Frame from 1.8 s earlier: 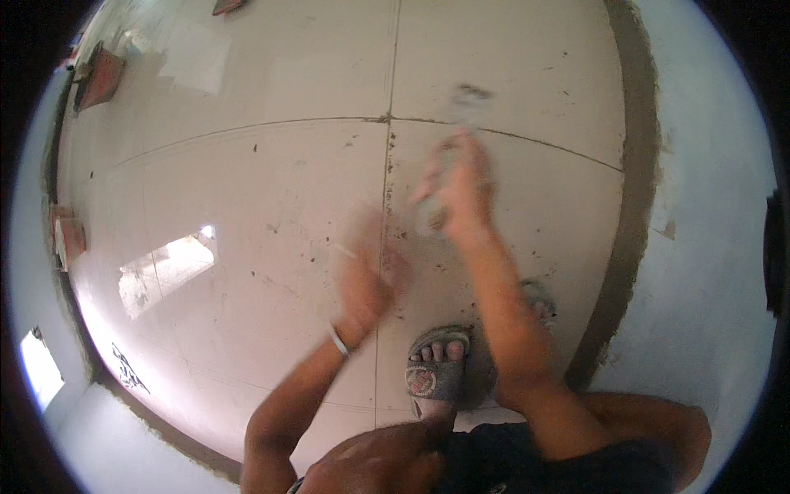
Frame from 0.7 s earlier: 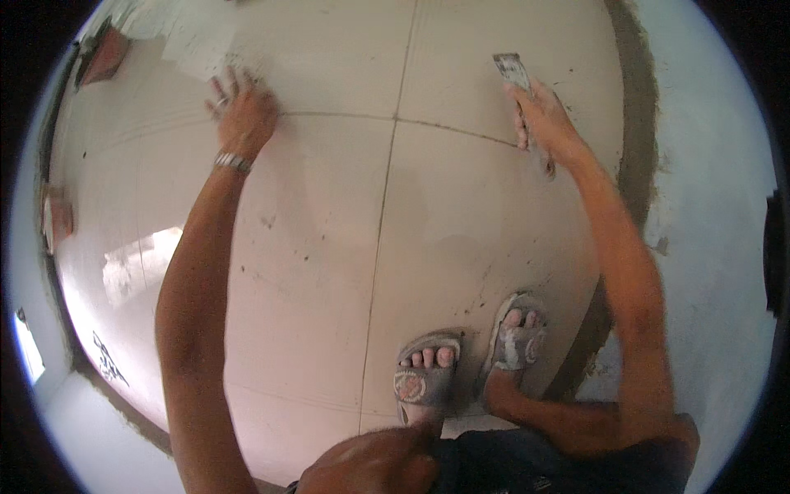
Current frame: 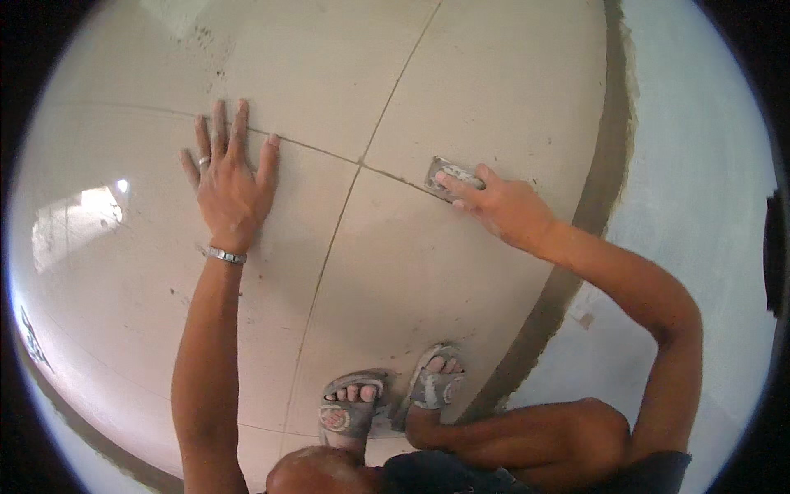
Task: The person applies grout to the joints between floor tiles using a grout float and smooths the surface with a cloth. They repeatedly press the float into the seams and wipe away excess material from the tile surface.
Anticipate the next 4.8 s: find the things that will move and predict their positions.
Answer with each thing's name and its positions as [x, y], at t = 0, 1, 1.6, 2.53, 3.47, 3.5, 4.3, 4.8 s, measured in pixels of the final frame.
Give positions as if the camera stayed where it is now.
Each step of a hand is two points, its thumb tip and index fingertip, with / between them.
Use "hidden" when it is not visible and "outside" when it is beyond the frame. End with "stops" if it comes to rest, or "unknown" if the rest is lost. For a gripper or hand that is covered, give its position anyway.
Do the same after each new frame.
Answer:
putty knife with grey handle: [479, 191] [461, 181] [518, 256] [574, 224] [541, 290] [541, 295] [532, 277] [543, 273]
left hand: [269, 141]/[244, 102] [268, 139]/[247, 103] [265, 141]/[241, 103] [509, 242]/[525, 222] [453, 71]/[458, 41] [459, 76]/[467, 51] [548, 270]/[547, 259] [545, 290]/[563, 271]
right hand: [464, 205]/[443, 174] [449, 203]/[424, 176] [505, 235]/[514, 205] [582, 237]/[575, 203] [530, 302]/[538, 275] [533, 309]/[535, 281] [528, 275]/[520, 267] [538, 272]/[534, 260]

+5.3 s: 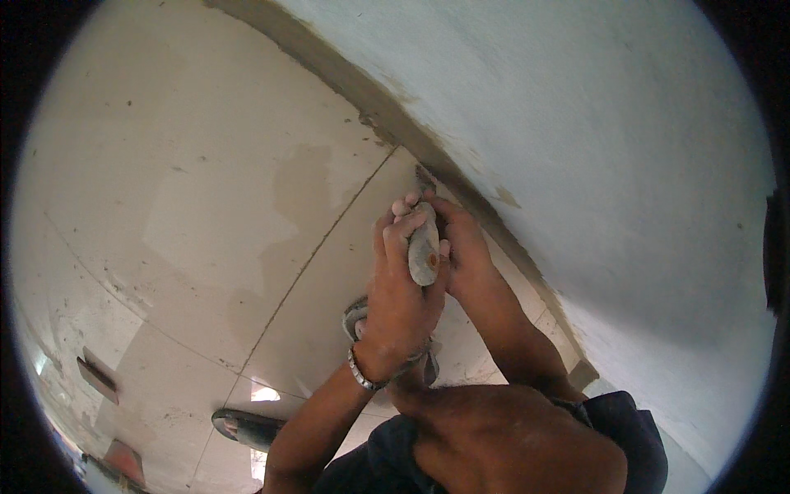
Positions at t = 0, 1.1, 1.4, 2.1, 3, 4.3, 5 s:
putty knife with grey handle: [423, 222] [371, 203] [366, 198] [378, 206] [420, 227] [432, 231] [418, 210]
left hand: [444, 253]/[422, 213] [391, 205]/[363, 193] [377, 205]/[356, 197] [376, 251]/[364, 211] [319, 169]/[309, 150] [340, 225]/[338, 216] [389, 198]/[397, 200]
right hand: [431, 195]/[413, 201] [382, 162]/[360, 178] [381, 154]/[360, 169] [385, 166]/[372, 173] [411, 240]/[399, 223] [444, 258]/[438, 227] [433, 236]/[427, 207]

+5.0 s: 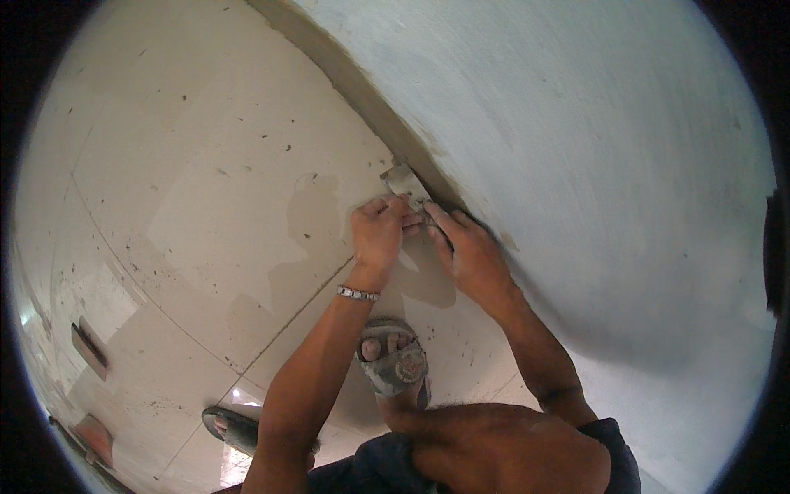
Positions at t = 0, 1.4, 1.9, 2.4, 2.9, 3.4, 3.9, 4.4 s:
putty knife with grey handle: [426, 210] [378, 151] [366, 135] [352, 117] [296, 216] [386, 295] [493, 296] [448, 236]
left hand: [401, 197]/[408, 202] [354, 135]/[363, 142] [342, 121]/[351, 128] [328, 101]/[336, 109] [212, 164]/[212, 161] [369, 139]/[353, 101] [371, 159]/[347, 117] [428, 248]/[427, 221]
right hand: [438, 231]/[434, 206] [386, 167]/[384, 144] [376, 153]/[374, 131] [360, 132]/[359, 111] [322, 240]/[312, 211] [399, 324]/[400, 297] [490, 334]/[499, 305] [447, 273]/[458, 234]

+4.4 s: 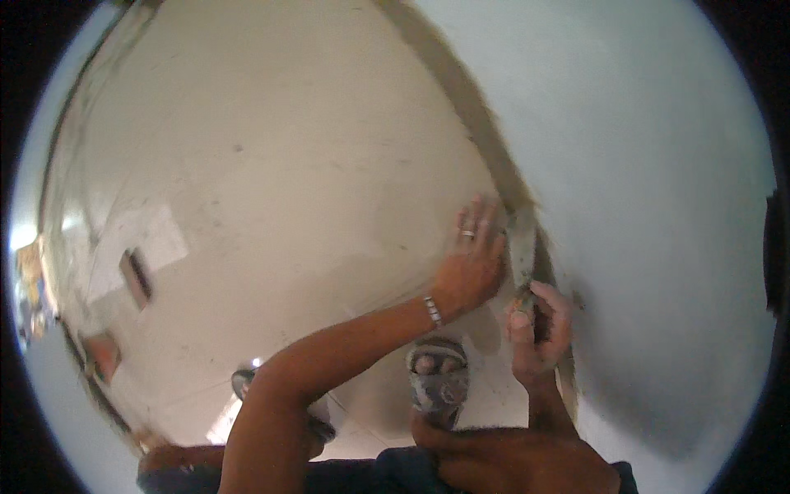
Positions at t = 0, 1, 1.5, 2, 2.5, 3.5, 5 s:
putty knife with grey handle: [523, 282] [450, 234] [407, 195] [415, 167] [423, 164] [427, 223] [431, 231]
left hand: [498, 286]/[503, 261] [248, 95]/[266, 63] [252, 91]/[264, 59] [328, 88]/[315, 54] unknown
right hand: [514, 314]/[532, 282] [437, 223]/[460, 207] [422, 177]/[438, 182] [445, 152]/[440, 150] [457, 154]/[450, 149] [438, 206]/[436, 204] [430, 212]/[447, 181]

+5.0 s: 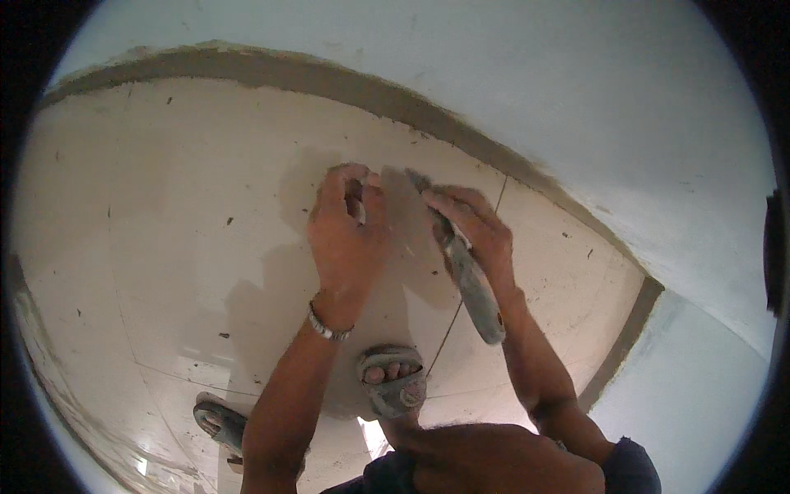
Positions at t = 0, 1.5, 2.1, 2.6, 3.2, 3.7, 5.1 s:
putty knife with grey handle: [454, 249] [458, 227] [465, 208] [484, 223] [492, 219] [509, 229] [494, 229]
left hand: [382, 181]/[373, 185] [405, 195]/[408, 158] [413, 196]/[410, 164] [423, 203]/[425, 171] [433, 204]/[437, 172] [446, 211]/[449, 173] [378, 236]/[388, 217]
right hand: [435, 229]/[430, 193] [449, 209]/[443, 170] [454, 196]/[447, 156] [472, 207]/[471, 170] [479, 204]/[478, 172] [498, 213]/[497, 184] [486, 219]/[486, 182]

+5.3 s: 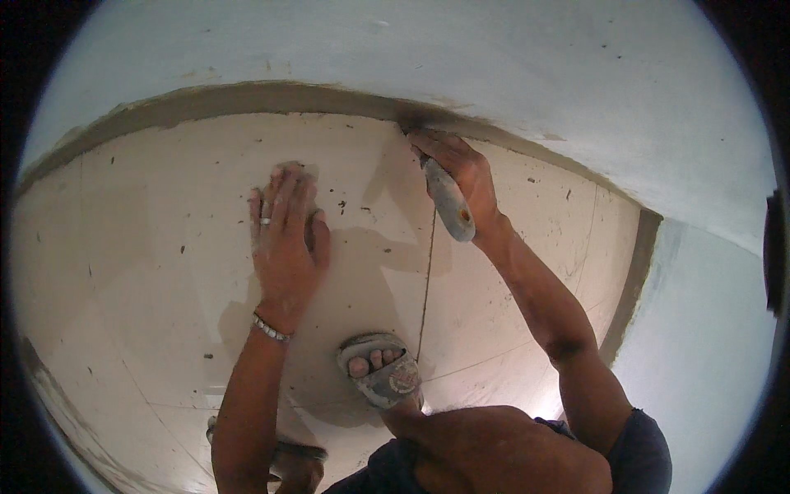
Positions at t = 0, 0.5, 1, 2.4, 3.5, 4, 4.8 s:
putty knife with grey handle: [438, 180] [413, 179] [366, 200] [322, 172] [268, 175] [259, 187] [189, 182]
left hand: [315, 216]/[307, 179] [209, 167]/[182, 136] [120, 203]/[96, 188] [217, 197]/[178, 159] [212, 187]/[152, 183] [217, 185]/[164, 181] [228, 194]/[174, 175]
right hand: [425, 180]/[411, 143] [409, 166]/[387, 129] [365, 174]/[332, 140] [312, 163]/[282, 126] [260, 162]/[230, 125] [263, 175]/[224, 136] [195, 168]/[168, 134]

